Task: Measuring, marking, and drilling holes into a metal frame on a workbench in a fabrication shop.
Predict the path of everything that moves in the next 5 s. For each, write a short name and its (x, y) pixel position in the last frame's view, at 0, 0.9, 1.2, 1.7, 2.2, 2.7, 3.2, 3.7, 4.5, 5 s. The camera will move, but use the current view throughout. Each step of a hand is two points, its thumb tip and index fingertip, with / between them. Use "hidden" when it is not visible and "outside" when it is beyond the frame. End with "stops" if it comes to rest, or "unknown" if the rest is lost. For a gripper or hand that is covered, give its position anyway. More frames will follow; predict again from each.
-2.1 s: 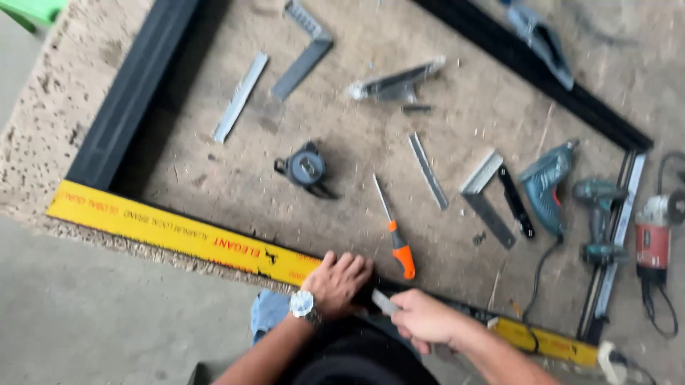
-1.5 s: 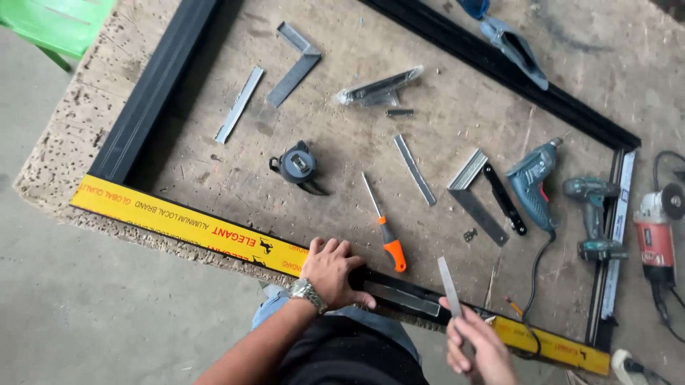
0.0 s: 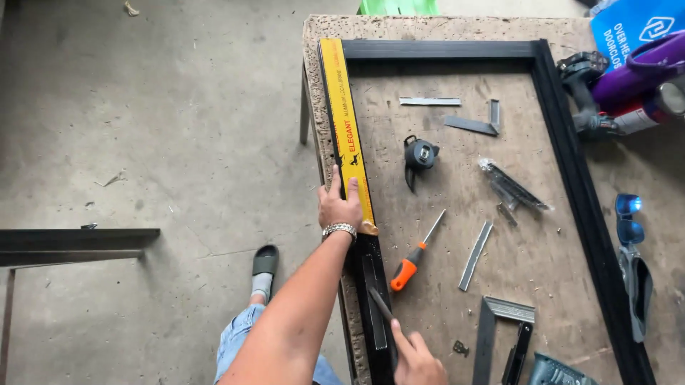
flat metal hand file: (387, 314) (388, 315) (385, 325) (387, 326) (394, 348) (390, 346) (383, 321) (385, 285) (399, 272) (361, 303)
left hand: (355, 178)/(335, 166) (355, 176)/(335, 164) (354, 176)/(333, 164) (349, 178)/(331, 164) (353, 178)/(334, 165) (351, 177)/(332, 164) (351, 176)/(332, 165) (354, 175)/(335, 163) (352, 177)/(335, 164) (362, 220)/(376, 216)
right hand: (404, 348)/(395, 317) (410, 351)/(394, 318) (406, 360)/(391, 326) (405, 373)/(392, 327) (416, 381)/(403, 353) (409, 381)/(396, 355) (394, 350)/(383, 317) (399, 316)/(389, 288) (399, 285)/(391, 265) unknown

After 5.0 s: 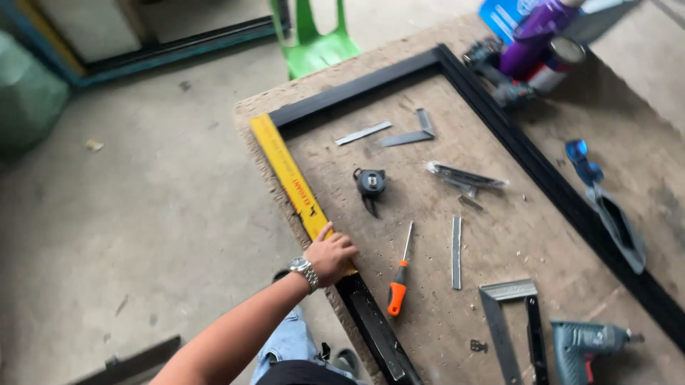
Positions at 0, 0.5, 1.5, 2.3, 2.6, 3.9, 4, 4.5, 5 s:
flat metal hand file: (371, 343) (350, 384) (352, 327) (353, 310) (364, 292) (355, 307) (354, 308) (352, 310) (352, 314)
left hand: (345, 263)/(356, 255) (336, 309)/(362, 291) (336, 312)/(366, 294) (331, 314)/(368, 295) (331, 314)/(369, 295) (334, 314)/(371, 295) stops

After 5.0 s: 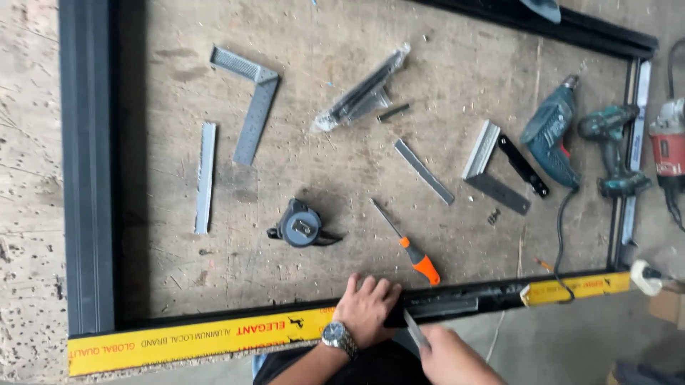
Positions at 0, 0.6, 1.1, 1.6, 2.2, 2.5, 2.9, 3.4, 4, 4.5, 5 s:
flat metal hand file: (418, 335) (426, 349) (531, 295) (514, 281) (465, 284) (474, 279) (481, 297) (461, 306) (459, 301) (432, 300) (450, 313)
left hand: (397, 335)/(400, 287) (399, 338)/(396, 288) (423, 305)/(388, 302) (314, 313)/(270, 328) (309, 328)/(289, 341) (312, 334)/(293, 345) (313, 327)/(292, 340) stops
right hand: (424, 350)/(418, 356) (433, 361)/(413, 362) (541, 328)/(533, 300) (532, 301)/(509, 274) (486, 293)/(462, 275) (491, 289)/(474, 274) (503, 311)/(487, 294) (485, 320)/(466, 301) (484, 314)/(466, 299) (463, 314)/(441, 297) (466, 324)/(444, 305)

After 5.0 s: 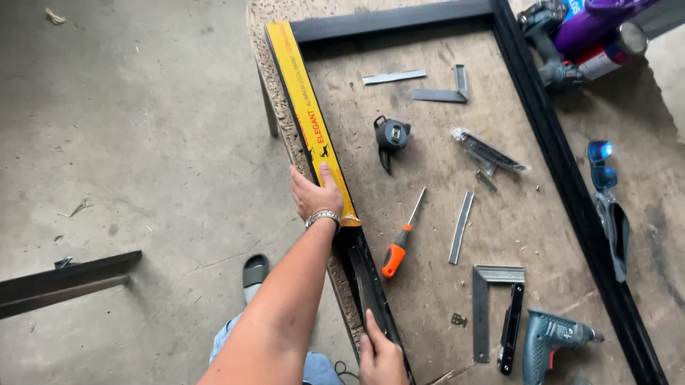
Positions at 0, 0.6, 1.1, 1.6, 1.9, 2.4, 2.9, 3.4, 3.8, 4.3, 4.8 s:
flat metal hand file: (364, 305) (355, 267) (363, 263) (364, 266) (366, 270) (372, 296) (372, 305) (384, 331) (378, 327) (378, 319) (360, 273)
right hand: (363, 324)/(366, 298) (356, 290)/(359, 272) (365, 274)/(365, 261) (366, 273)/(366, 261) (366, 276)/(369, 263) (374, 314)/(376, 293) (379, 343)/(379, 317) (388, 359)/(387, 335) (386, 362)/(386, 336) (376, 347)/(379, 320) (361, 297)/(366, 275)

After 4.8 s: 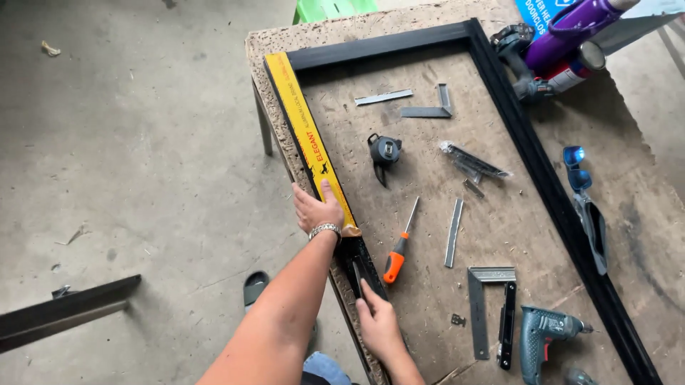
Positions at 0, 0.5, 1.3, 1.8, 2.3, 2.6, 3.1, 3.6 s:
flat metal hand file: (360, 282) (363, 275) (429, 340) (455, 339) (449, 315) (465, 344) (437, 364) (439, 371)
left hand: (323, 179)/(293, 183) (325, 177)/(296, 181) (324, 179)/(293, 181) outside/(406, 384) (435, 358)/(428, 364) (441, 375)/(433, 369) outside outside/(435, 383)
right hand: (362, 305)/(365, 284) (365, 302)/(369, 281) (433, 371)/(430, 344) (447, 350)/(437, 344) (450, 326)/(430, 318) (462, 336)/(442, 353) outside/(426, 351) outside/(417, 369)

